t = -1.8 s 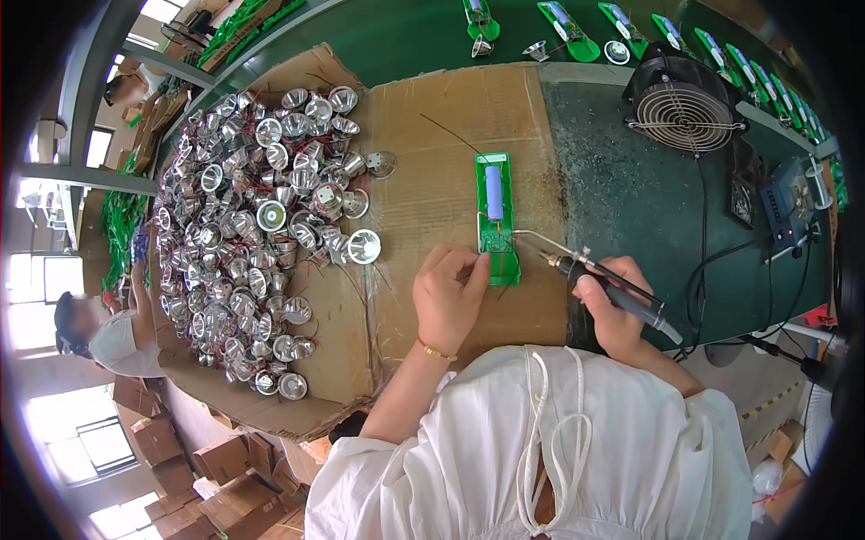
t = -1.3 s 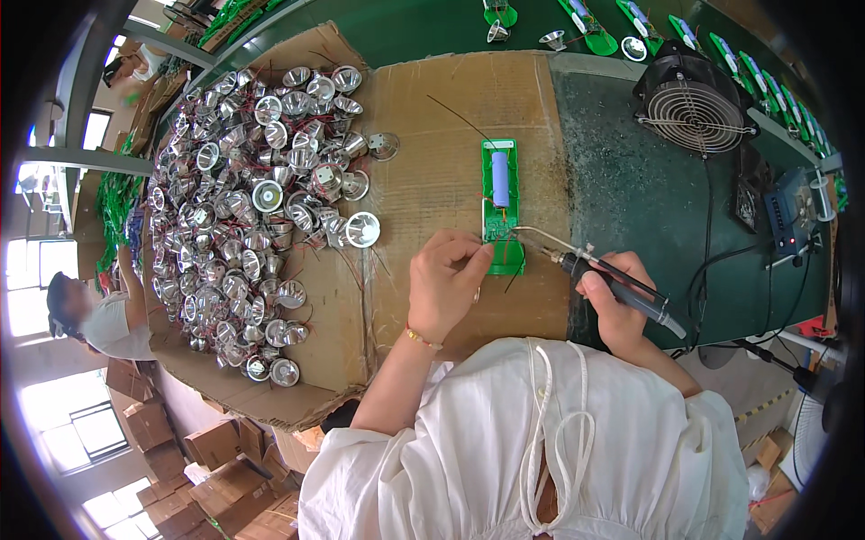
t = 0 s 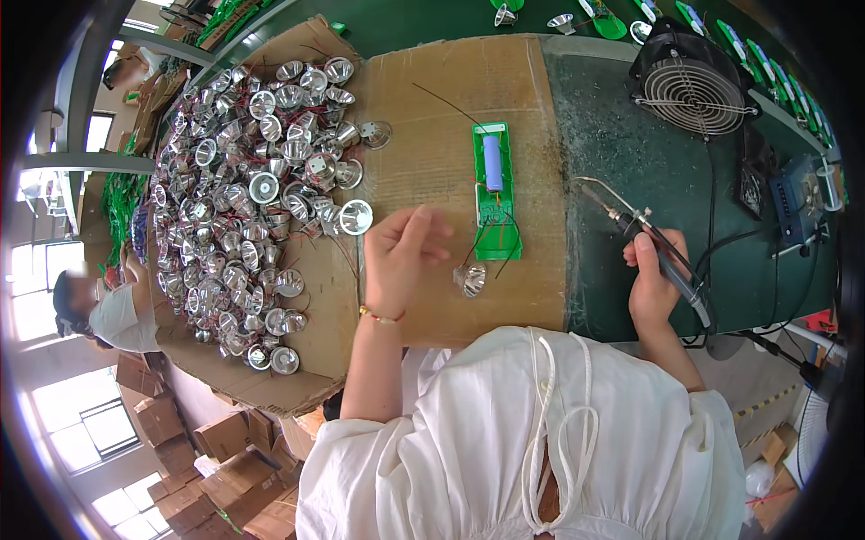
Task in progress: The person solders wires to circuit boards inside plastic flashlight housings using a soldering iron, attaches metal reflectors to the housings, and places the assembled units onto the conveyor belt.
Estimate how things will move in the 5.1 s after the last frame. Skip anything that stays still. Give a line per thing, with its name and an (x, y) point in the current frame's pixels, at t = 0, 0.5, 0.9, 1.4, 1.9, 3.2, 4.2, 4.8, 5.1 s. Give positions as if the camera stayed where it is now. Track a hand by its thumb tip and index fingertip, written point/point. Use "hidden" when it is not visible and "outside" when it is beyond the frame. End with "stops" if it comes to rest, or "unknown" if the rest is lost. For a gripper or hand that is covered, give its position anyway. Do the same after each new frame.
soldering iron with solder feed tube: (654, 251) (655, 248) (636, 257) (608, 254) (621, 252) (616, 206) (655, 212) (653, 223) (655, 224)
green flashlight housing with battery: (495, 192) (493, 188) (442, 29) outside outside stops
silver reflector with wires: (469, 279) (483, 273) (441, 77) (456, 15) (492, 19) stops
left hand: (426, 209)/(442, 216) (478, 228)/(467, 237) (428, 55)/(425, 58) (436, 37)/(412, 11) (413, 49)/(400, 35) (430, 91)/(411, 74) unknown
right hand: (641, 234)/(643, 230) (639, 228)/(640, 228) (611, 245)/(621, 240) (589, 238)/(595, 227) (599, 223)/(603, 211) (604, 185)/(598, 178) (654, 200)/(645, 185) (650, 214)/(626, 209) (652, 213)/(631, 203)

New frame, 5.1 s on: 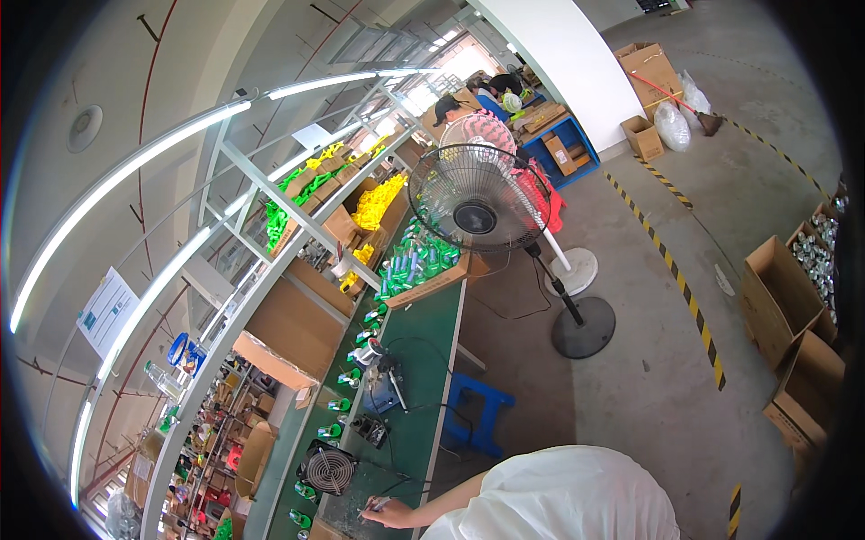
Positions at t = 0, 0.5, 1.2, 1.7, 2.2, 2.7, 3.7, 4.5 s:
soldering iron with solder feed tube: (377, 505) (373, 508) (378, 515) (390, 495) (387, 492) (399, 501) (391, 503) (378, 529)
right hand: (359, 510)/(366, 515) (355, 512)/(363, 517) (360, 518)/(366, 522) (374, 503)/(379, 504) (380, 504)/(383, 500) (400, 509)/(395, 502) (384, 513)/(388, 508) outside/(372, 534)

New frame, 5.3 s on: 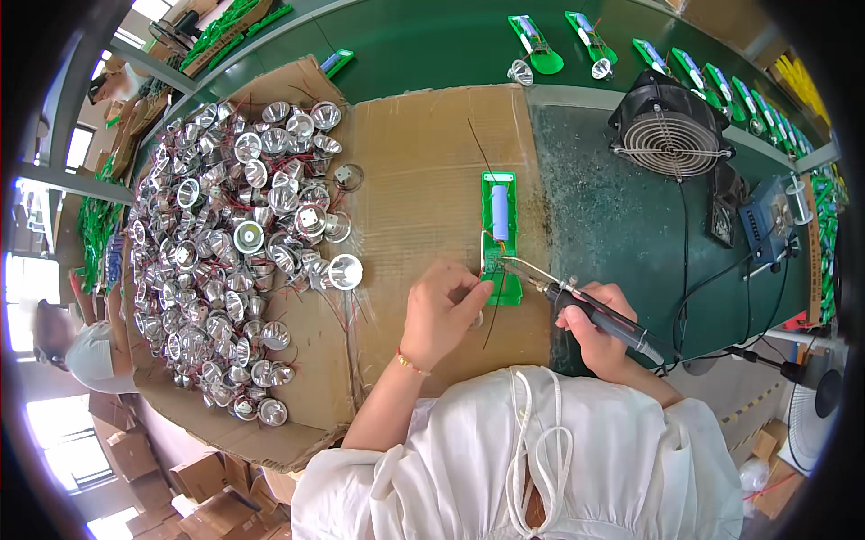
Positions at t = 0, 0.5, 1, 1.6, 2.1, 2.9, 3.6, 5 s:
soldering iron with solder feed tube: (592, 309) (596, 312) (600, 309) (603, 319) (599, 319) (632, 309) (630, 300) (632, 295)
green flashlight housing with battery: (500, 239) (500, 239) (500, 239) (500, 239) (500, 239) (496, 238) (477, 221) (494, 247)
silver reflector with wires: (474, 319) (476, 321) (476, 322) (480, 325) hidden hidden (475, 308) (471, 74)
left hand: (485, 285)/(477, 288) (482, 285)/(472, 290) (482, 286)/(474, 291) (487, 286)/(483, 289) (492, 285)/(485, 288) (507, 271)/(466, 276) (476, 249)/(440, 255) (489, 237)/(452, 193)
right hand: (569, 309)/(577, 301) (568, 306)/(576, 299) (579, 302)/(586, 295) (578, 311)/(585, 303) (571, 314)/(580, 306) (611, 300)/(618, 293) (611, 291)/(615, 287) (616, 281)/(616, 278)

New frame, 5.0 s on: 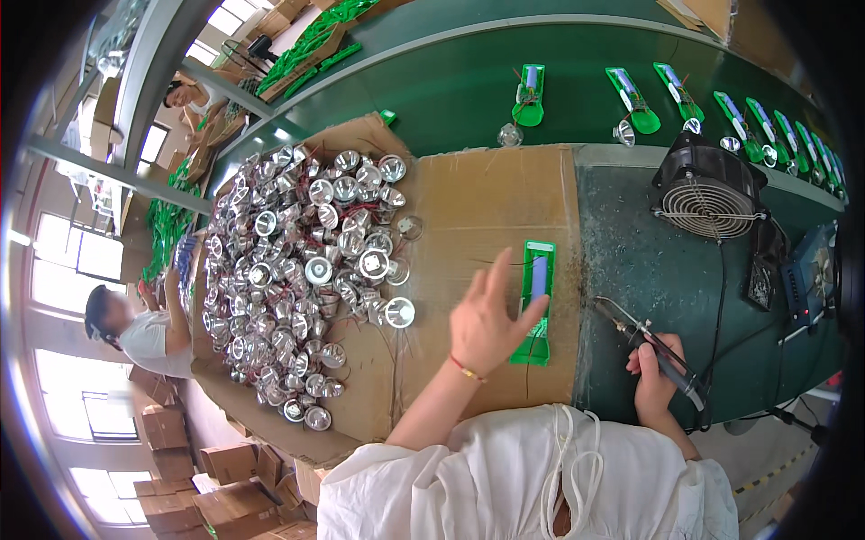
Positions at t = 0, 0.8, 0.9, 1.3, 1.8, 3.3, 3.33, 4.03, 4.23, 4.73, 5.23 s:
soldering iron with solder feed tube: (661, 356) (662, 357) (662, 352) (667, 357) (642, 378) (617, 380) (618, 380) (626, 376) (635, 375) (660, 365) (663, 372)
green flashlight housing with battery: (535, 302) (535, 302) (535, 302) (535, 302) (535, 302) (535, 302) (535, 302) (535, 302) (538, 301) (538, 242) (520, 108)
silver reflector with wires: (408, 227) (473, 306) (484, 311) (501, 308) (475, 368) (497, 350) (498, 350) (512, 333) (516, 329) (524, 319) (500, 175)
green flashlight housing with battery: (388, 117) (388, 117) (388, 117) (388, 117) (388, 117) (388, 117) (388, 117) (388, 117) (388, 117) (388, 117) (423, 115)
left hand: (532, 293)/(502, 251) (464, 327)/(463, 314) (470, 326)/(466, 314) (483, 327)/(494, 307) (482, 341)/(481, 336) (521, 340)/(517, 336) (523, 342)/(519, 338) (526, 342)/(521, 342) (526, 341)/(521, 341) (522, 273)/(511, 281) (423, 124)/(401, 108)
right hand: (646, 343)/(649, 339) (649, 339)/(650, 335) (648, 339)/(649, 334) (651, 341)/(653, 337) (620, 369)/(628, 358) (601, 370)/(612, 364) (601, 371)/(612, 364) (609, 366)/(619, 361) (619, 364)/(629, 359) (640, 347)/(650, 347) (643, 361)/(655, 360)

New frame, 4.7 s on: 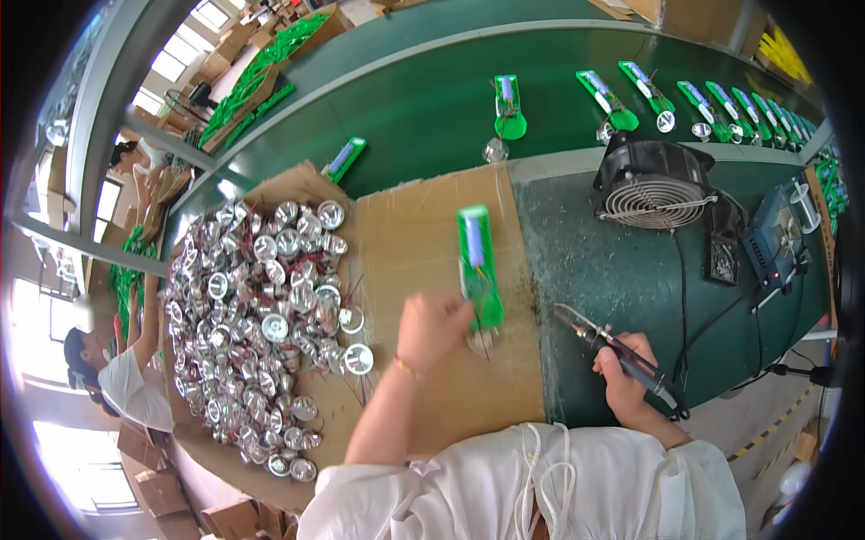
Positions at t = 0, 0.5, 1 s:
soldering iron with solder feed tube: (627, 362) (632, 366) (630, 336)
green flashlight housing with battery: (478, 267) (443, 133) (443, 133)
silver reflector with wires: (482, 340) (436, 202) hidden
green flashlight housing with battery: (343, 159) (351, 156) (421, 196)
left hand: (468, 300)/(459, 309) (354, 162)/(331, 148) (454, 175)/(415, 182)
right hand: (603, 349)/(613, 346) (610, 360)/(622, 356) (629, 335)/(632, 336)

